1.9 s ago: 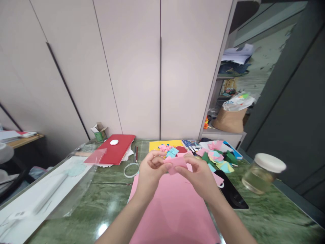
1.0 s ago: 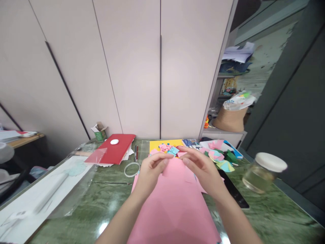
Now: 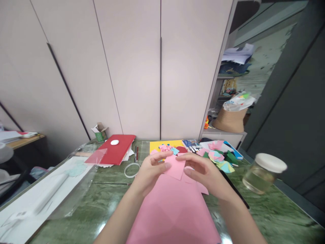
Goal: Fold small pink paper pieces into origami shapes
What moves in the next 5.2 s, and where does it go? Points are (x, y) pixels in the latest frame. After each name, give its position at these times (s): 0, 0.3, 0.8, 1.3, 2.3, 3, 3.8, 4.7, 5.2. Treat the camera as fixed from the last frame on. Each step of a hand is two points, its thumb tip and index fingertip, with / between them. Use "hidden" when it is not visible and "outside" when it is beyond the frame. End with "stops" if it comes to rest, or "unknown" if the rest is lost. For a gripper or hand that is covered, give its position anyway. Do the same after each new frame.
small pink origami paper: (175, 167) (176, 167) (175, 166) (175, 168) (177, 169) (177, 171) (180, 173) (183, 170) (183, 169)
left hand: (172, 164)/(173, 154) (172, 164)/(173, 153) (174, 167)/(174, 152) (171, 162)/(170, 151) (172, 164)/(175, 156) (174, 167)/(174, 160) (176, 170)/(181, 170) (176, 171)/(179, 163) (178, 172)/(179, 161)
right hand: (184, 170)/(178, 160) (181, 175)/(176, 159) (183, 173)/(177, 165) (184, 171)/(178, 173) (180, 163)/(183, 166) (179, 164)/(182, 163) (183, 164)/(186, 165) (183, 162)/(188, 171) (190, 158)/(190, 171)

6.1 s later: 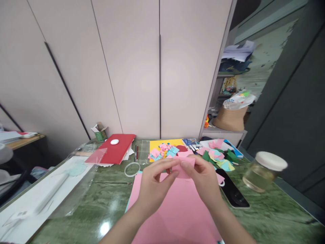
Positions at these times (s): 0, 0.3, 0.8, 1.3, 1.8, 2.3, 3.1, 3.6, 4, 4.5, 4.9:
left hand: (177, 172)/(182, 162) (178, 172)/(181, 161) (174, 170)/(178, 160) (178, 172)/(176, 161) (179, 172)/(176, 162) (179, 170)/(177, 163) (178, 171)/(176, 163) (178, 170)/(175, 164) (179, 171)/(171, 163) (176, 167)/(180, 164) (173, 165)/(178, 161)
right hand: (181, 161)/(182, 168) (183, 160)/(182, 168) (188, 156)/(190, 166) (187, 156)/(191, 167) (184, 158)/(189, 168) (185, 156)/(186, 165) (187, 156)/(188, 165) (183, 158)/(185, 166) (184, 158)/(183, 165) (184, 157)/(186, 166) (187, 156)/(190, 168)

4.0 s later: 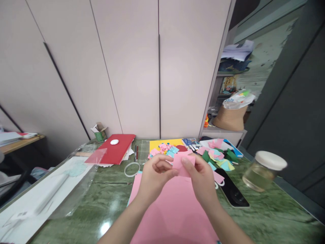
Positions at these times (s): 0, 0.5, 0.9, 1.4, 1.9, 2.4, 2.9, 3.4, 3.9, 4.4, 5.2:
small pink origami paper: (182, 164) (182, 164) (181, 164) (181, 164) (180, 163) (179, 163) (177, 164) (176, 165) (175, 167) (173, 165) (175, 162)
left hand: (179, 170)/(171, 163) (175, 167)/(179, 163) (172, 165)/(177, 161) (171, 165)/(175, 160) (170, 163)/(174, 158) (168, 162)/(172, 157) (173, 166)/(175, 160) (172, 165)/(170, 159) (171, 165)/(170, 157) (172, 164)/(168, 155) (166, 159)/(165, 151)
right hand: (183, 158)/(183, 165) (184, 157)/(185, 165) (186, 155)/(189, 168) (190, 156)/(191, 170) (192, 157)/(191, 167) (198, 154)/(189, 162) (177, 161)/(183, 170) (178, 160)/(185, 172) (181, 159)/(185, 171) (178, 159)/(181, 174) (185, 156)/(184, 169)

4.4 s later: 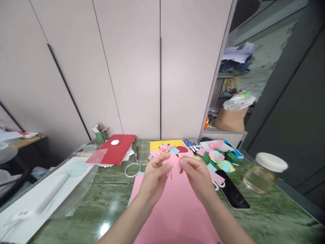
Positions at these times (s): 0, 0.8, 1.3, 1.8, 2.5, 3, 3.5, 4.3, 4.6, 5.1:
small pink origami paper: (174, 166) (177, 163) (174, 159) (173, 162) (177, 166) (177, 169) stops
left hand: (173, 165)/(169, 156) (167, 160)/(167, 151) (164, 156)/(161, 147) (175, 162)/(167, 154) (173, 164)/(172, 155) (171, 170)/(175, 158) (171, 166)/(176, 155) (175, 162)/(174, 161) (176, 165)/(177, 163) (177, 167)/(174, 161)
right hand: (180, 160)/(182, 175) (186, 157)/(186, 169) (184, 154)/(184, 165) (176, 161)/(178, 168) (182, 161)/(185, 171) (185, 167)/(185, 177) (191, 158)/(180, 160) (178, 163)/(176, 153) (177, 161)/(178, 164) (179, 158)/(181, 166)

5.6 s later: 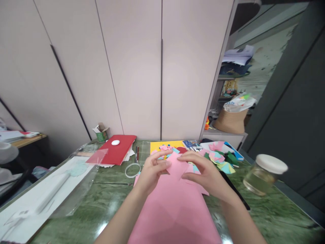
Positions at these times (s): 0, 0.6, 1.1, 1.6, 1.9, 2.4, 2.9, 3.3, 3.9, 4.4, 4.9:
left hand: (172, 163)/(172, 153) (174, 164)/(175, 154) (177, 165)/(176, 158) (175, 165)/(174, 155) (174, 165)/(174, 158) (171, 163)/(171, 159) (171, 163)/(171, 159) (171, 163)/(170, 160) (168, 159)/(166, 157) (168, 159)/(168, 157) (170, 161)/(169, 157)
right hand: (182, 177)/(178, 160) (182, 169)/(180, 168) (180, 161)/(184, 161) (181, 160)/(181, 159) (179, 162)/(179, 161) (175, 166)/(176, 157) (176, 164)/(177, 157) (177, 163)/(177, 156) (171, 169)/(172, 151) (170, 170)/(172, 151) (176, 162)/(174, 165)

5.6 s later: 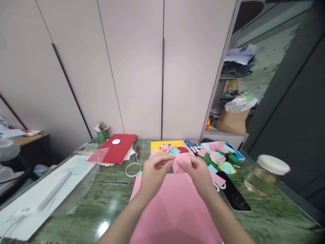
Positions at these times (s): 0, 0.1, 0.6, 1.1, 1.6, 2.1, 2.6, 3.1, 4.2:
small pink origami paper: (181, 163) (182, 162) (184, 161) (184, 161) (185, 162) (186, 161) (187, 162) (188, 164) (188, 165)
left hand: (174, 162)/(176, 160) (176, 167)/(178, 158) (178, 170)/(179, 156) (178, 170)/(181, 155) (180, 171)/(180, 157) (179, 169)/(183, 166) (180, 170)/(184, 161) (180, 172)/(186, 163) (180, 172)/(184, 160)
right hand: (179, 160)/(179, 166) (180, 159)/(179, 164) (179, 162)/(178, 165) (182, 159)/(181, 165) (182, 159)/(181, 163) (183, 159)/(181, 162) (186, 159)/(188, 166) (190, 158)/(193, 167) (201, 151)/(197, 165)

